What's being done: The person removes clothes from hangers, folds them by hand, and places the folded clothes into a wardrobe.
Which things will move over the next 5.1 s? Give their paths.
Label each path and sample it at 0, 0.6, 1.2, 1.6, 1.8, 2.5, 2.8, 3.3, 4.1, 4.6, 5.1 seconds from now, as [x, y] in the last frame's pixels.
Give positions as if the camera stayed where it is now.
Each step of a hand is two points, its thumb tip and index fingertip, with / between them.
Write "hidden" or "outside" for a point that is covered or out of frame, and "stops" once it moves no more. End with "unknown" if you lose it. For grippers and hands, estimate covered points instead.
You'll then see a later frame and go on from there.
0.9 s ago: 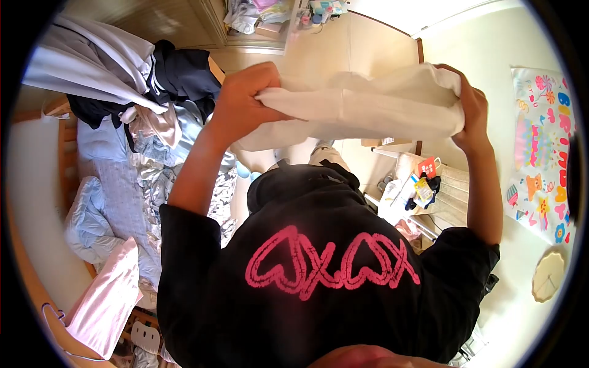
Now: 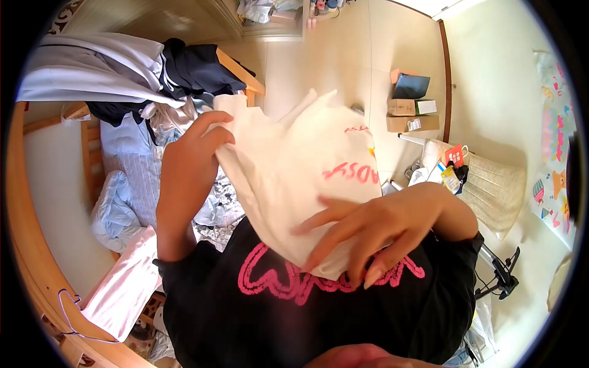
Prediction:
white T-shirt with pink lettering and flower print: [308, 179] [308, 191] [312, 160] [312, 155] [316, 168] [303, 115] [293, 26] outside hidden hidden hidden
left hand: [216, 148]/[225, 140] [294, 204]/[302, 169] [290, 173]/[291, 168] [296, 161]/[293, 168] [298, 168]/[284, 170] [283, 124]/[285, 125] [271, 32]/[285, 40] outside unknown
right hand: [374, 283]/[349, 285] [372, 230]/[330, 236] [353, 156]/[338, 164] [332, 160]/[340, 163] [333, 170]/[347, 164] [324, 105]/[318, 91] [314, 12]/[301, 3] outside unknown

